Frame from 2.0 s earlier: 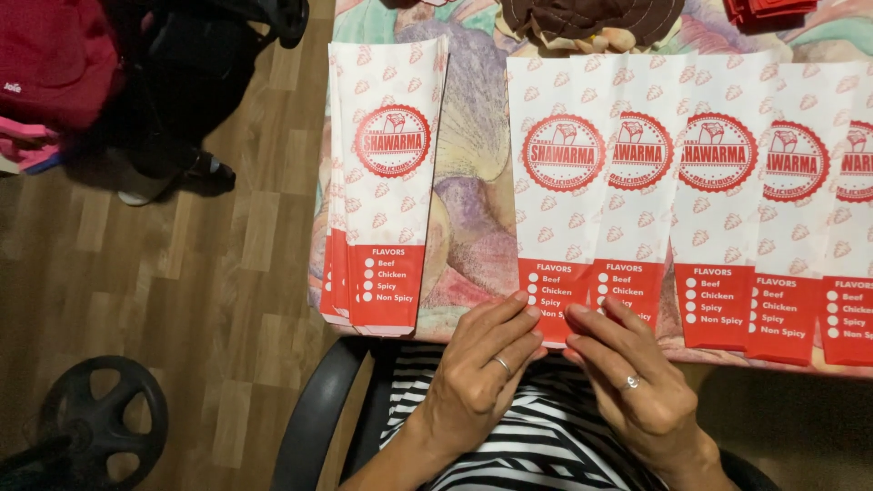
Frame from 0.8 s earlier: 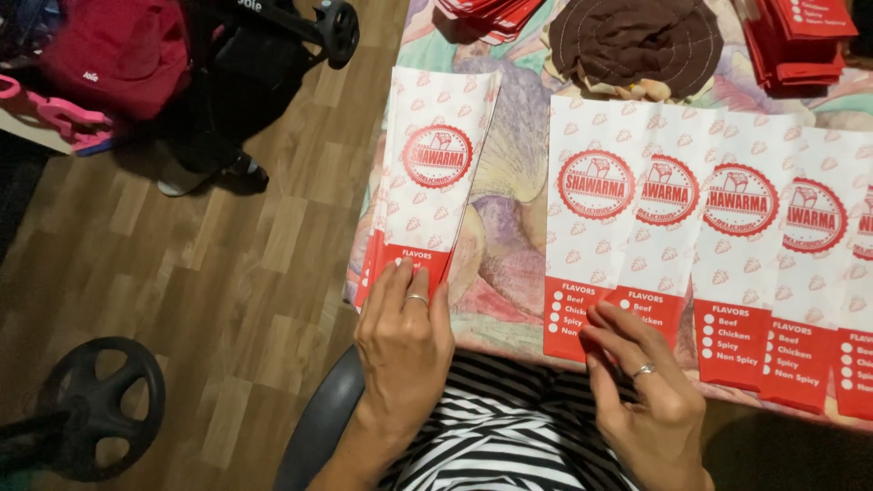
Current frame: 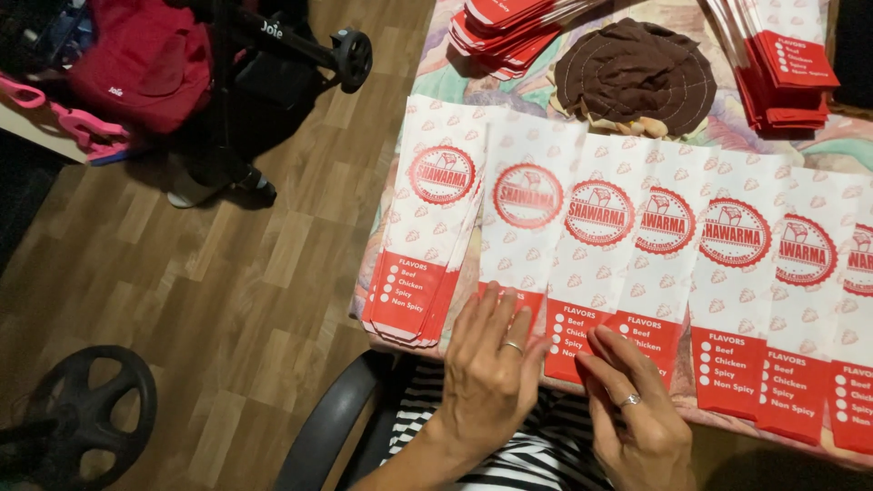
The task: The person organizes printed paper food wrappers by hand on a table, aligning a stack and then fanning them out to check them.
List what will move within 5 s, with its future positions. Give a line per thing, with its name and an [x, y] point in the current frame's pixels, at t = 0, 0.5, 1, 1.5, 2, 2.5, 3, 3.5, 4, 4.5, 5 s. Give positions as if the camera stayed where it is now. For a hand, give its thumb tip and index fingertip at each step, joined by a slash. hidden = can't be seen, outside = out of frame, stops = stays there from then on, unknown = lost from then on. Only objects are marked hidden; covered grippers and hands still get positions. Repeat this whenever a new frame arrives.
red and white shawarma wrapper: [522, 232] [538, 235] [543, 237] [543, 234] [539, 233] [545, 238] stops
red and white shawarma wrapper: [431, 215] [431, 215] [431, 215] [431, 215] [431, 215] [430, 211] [428, 209] [461, 219] [464, 225] [476, 232] [481, 227]
left hand: [546, 336]/[525, 311] [549, 381]/[531, 331] [510, 374]/[514, 360] [516, 352]/[515, 350] [492, 351]/[515, 344] [436, 294]/[407, 262] [421, 282]/[415, 281] [528, 365]/[485, 315] [449, 358]/[454, 345] [446, 362]/[453, 347] [456, 340]/[453, 335]
right hand: [587, 376]/[581, 352] [590, 375]/[585, 354] [534, 390]/[538, 365] [536, 365]/[540, 361] [545, 362]/[537, 351] [542, 359]/[538, 345] [539, 361]/[534, 343] [539, 364]/[535, 346] [492, 374]/[486, 347] [476, 372]/[479, 351] [481, 346]/[483, 343]

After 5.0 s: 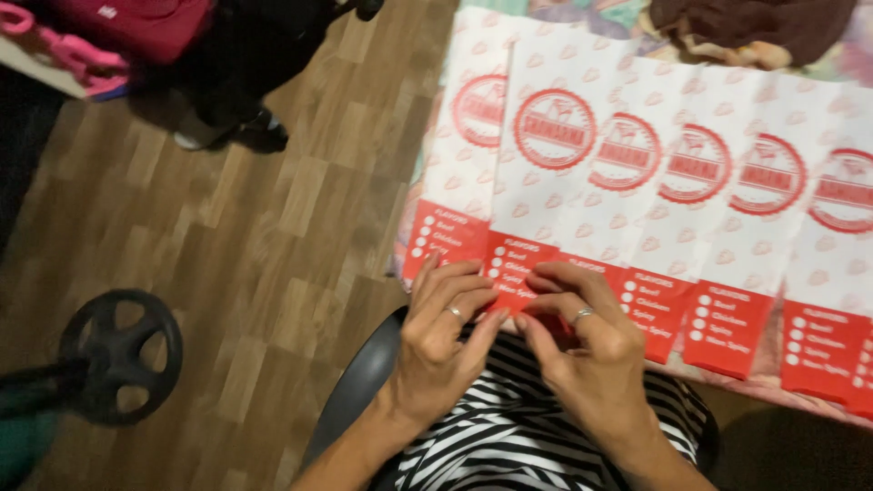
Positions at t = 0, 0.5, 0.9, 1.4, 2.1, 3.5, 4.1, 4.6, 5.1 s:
red and white shawarma wrapper: [546, 170] [563, 163] stops
stack of shawarma wrappers: [467, 155] [467, 155] [467, 155] [467, 155] [467, 155] [467, 155] [467, 155] [467, 155] [446, 145]
left hand: [498, 302]/[495, 297] [499, 300]/[517, 290] [511, 339]/[522, 319] [681, 345]/[713, 308] outside [847, 426]/[765, 412] [432, 244]/[396, 288] [399, 172]/[361, 153] [460, 172]/[417, 136]
right hand: [525, 310]/[528, 307] [560, 308]/[554, 288] outside outside outside outside outside unknown

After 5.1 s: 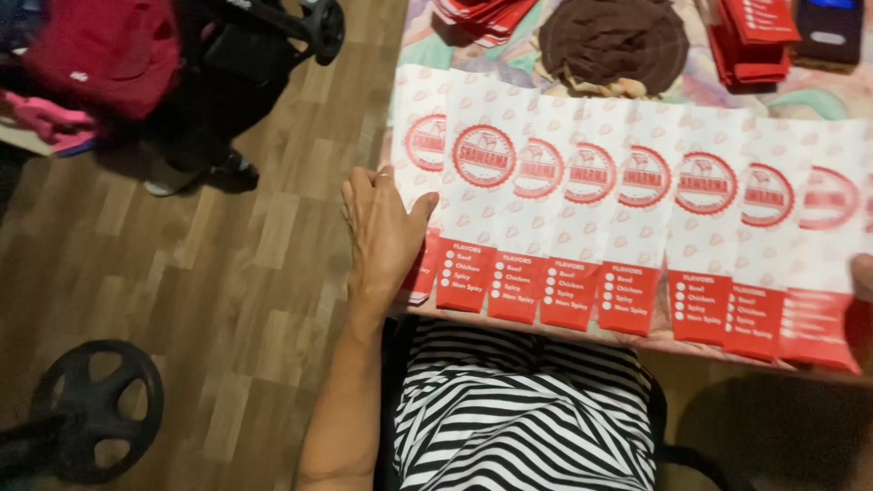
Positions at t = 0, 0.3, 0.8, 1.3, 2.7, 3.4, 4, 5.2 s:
stack of shawarma wrappers: [420, 180] [426, 185] [443, 190] [560, 205] [537, 179] [549, 177] [570, 212] [599, 228]
left hand: [434, 201]/[392, 172] [443, 202]/[393, 174] [452, 202]/[404, 179] [536, 218]/[509, 185] [551, 178]/[518, 154] [566, 178]/[536, 151] [474, 207]/[452, 164] [515, 222]/[512, 181]
right hand: [841, 260]/[824, 239] [759, 260]/[761, 239] [704, 232]/[681, 214] [556, 234]/[580, 219] [541, 212]/[586, 157] [555, 217]/[599, 156] [633, 250]/[609, 218] [821, 193]/[757, 158]

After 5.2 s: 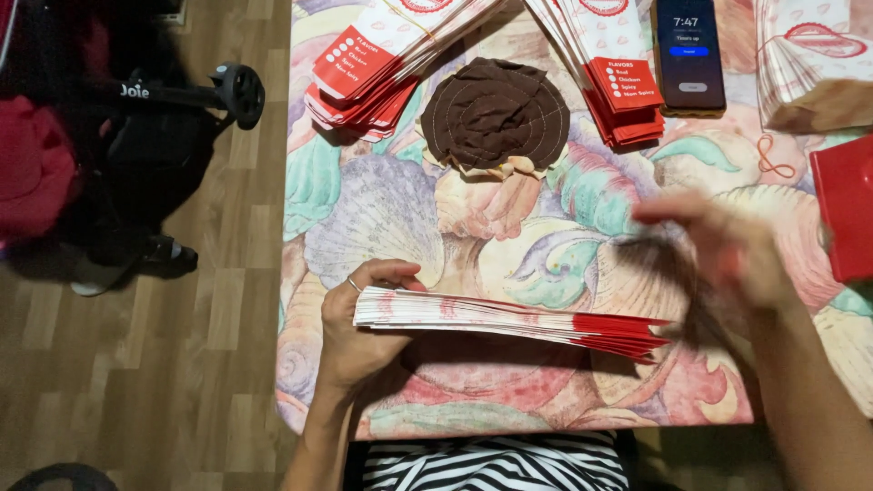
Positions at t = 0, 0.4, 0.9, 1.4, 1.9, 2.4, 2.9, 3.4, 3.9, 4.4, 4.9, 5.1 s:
stack of shawarma wrappers: [505, 322] [506, 319] [502, 321] [503, 328] [500, 325] [501, 323] [506, 327] [526, 285] [559, 287] [570, 283] stops
thick stack of shawarma wrappers: [604, 48] [604, 48] [604, 48] [604, 48] [604, 48] [604, 48] [604, 48] [604, 48] [604, 48] [615, 43] [647, 16] [743, 76]
left hand: [429, 313]/[416, 273] [446, 318]/[427, 275] [452, 327]/[422, 270] [449, 326]/[429, 281] [447, 322]/[424, 278] [447, 317]/[426, 274] [438, 322]/[433, 304] [474, 280]/[400, 186] [513, 208]/[485, 173] [628, 60]/[608, 67] [628, 80]/[593, 72] [640, 59]/outside
right hand: [709, 253]/[652, 208] [617, 362]/[636, 289] [675, 319]/[666, 308] [668, 355]/[671, 343] [670, 345]/[677, 332] [675, 333]/[666, 307] [630, 350]/[632, 336] [607, 325]/[605, 298] [634, 297]/[630, 265] [616, 62]/[650, 51] [655, 40]/[672, 20] [753, 122]/[801, 102]

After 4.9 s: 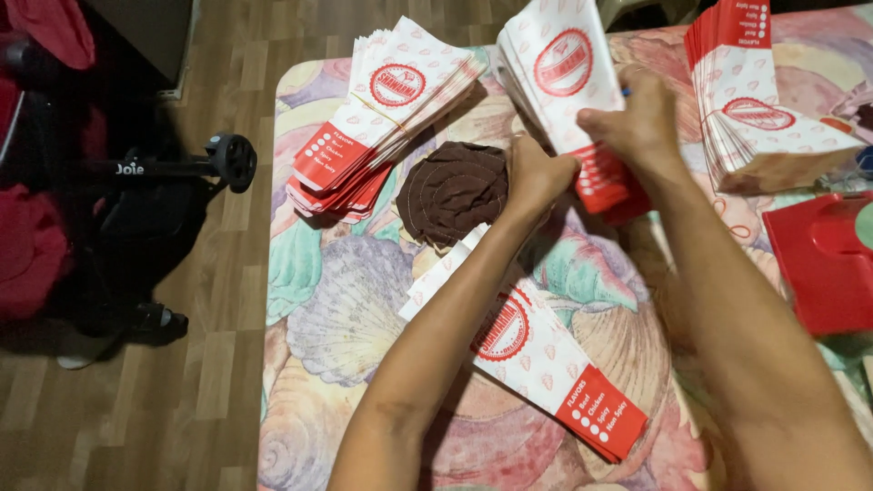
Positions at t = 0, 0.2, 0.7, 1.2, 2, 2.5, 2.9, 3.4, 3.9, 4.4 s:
stack of shawarma wrappers: [529, 349] [529, 349] [529, 349] [529, 349] [529, 349] [534, 354] [538, 359] [548, 352] [601, 259] [570, 325]
thick stack of shawarma wrappers: [576, 102] [657, 159] [666, 268] [685, 269] [672, 270] [544, 341] [542, 359] [550, 362] [602, 299] [575, 369]
left hand: [566, 157]/[537, 147] [565, 148]/[473, 64] [579, 241]/[576, 174] [592, 259]/[599, 213] [618, 234]/[628, 144] [474, 350]/[467, 357] [517, 371]/[484, 359] [520, 372]/[475, 354] [505, 343]/[505, 295] [557, 417]/[507, 301]
right hand: [587, 120]/[601, 103] [677, 195]/[716, 178] [725, 333]/[781, 294] [689, 326]/[839, 240] [693, 302]/[709, 271] [576, 369]/[569, 324] [555, 378]/[581, 321] [560, 372]/[585, 344] [599, 391]/[669, 381] [530, 367]/[648, 274]

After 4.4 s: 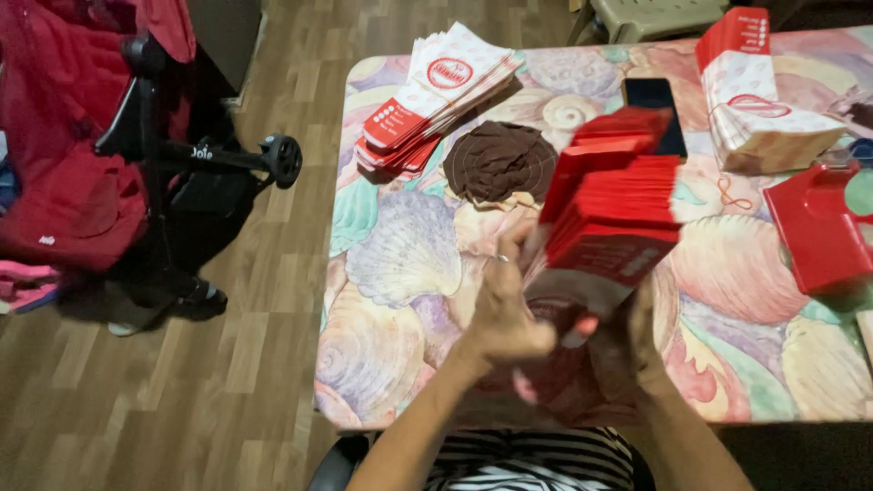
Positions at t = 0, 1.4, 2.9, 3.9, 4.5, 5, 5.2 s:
stack of shawarma wrappers: [589, 259] [572, 262] [540, 285] [577, 278] [544, 283] [564, 296] [581, 307]
thick stack of shawarma wrappers: [593, 270] [575, 271] [547, 289] [582, 285] [547, 287] [566, 296] [584, 307]
orange rubber band: [733, 195] [733, 195] [772, 185] [563, 230] [550, 303] [573, 299] [589, 310]
left hand: [577, 321]/[539, 226] [575, 292]/[552, 231] [536, 317]/[513, 262] [567, 315]/[542, 277] [553, 311]/[536, 250] [581, 304]/[558, 272] [592, 324]/[568, 276]
right hand: [556, 279]/[653, 197] [576, 286]/[570, 267] [708, 268]/[786, 176] [625, 310]/[648, 287] [617, 348]/[604, 320] [627, 310]/[674, 274] [605, 280]/[634, 238]

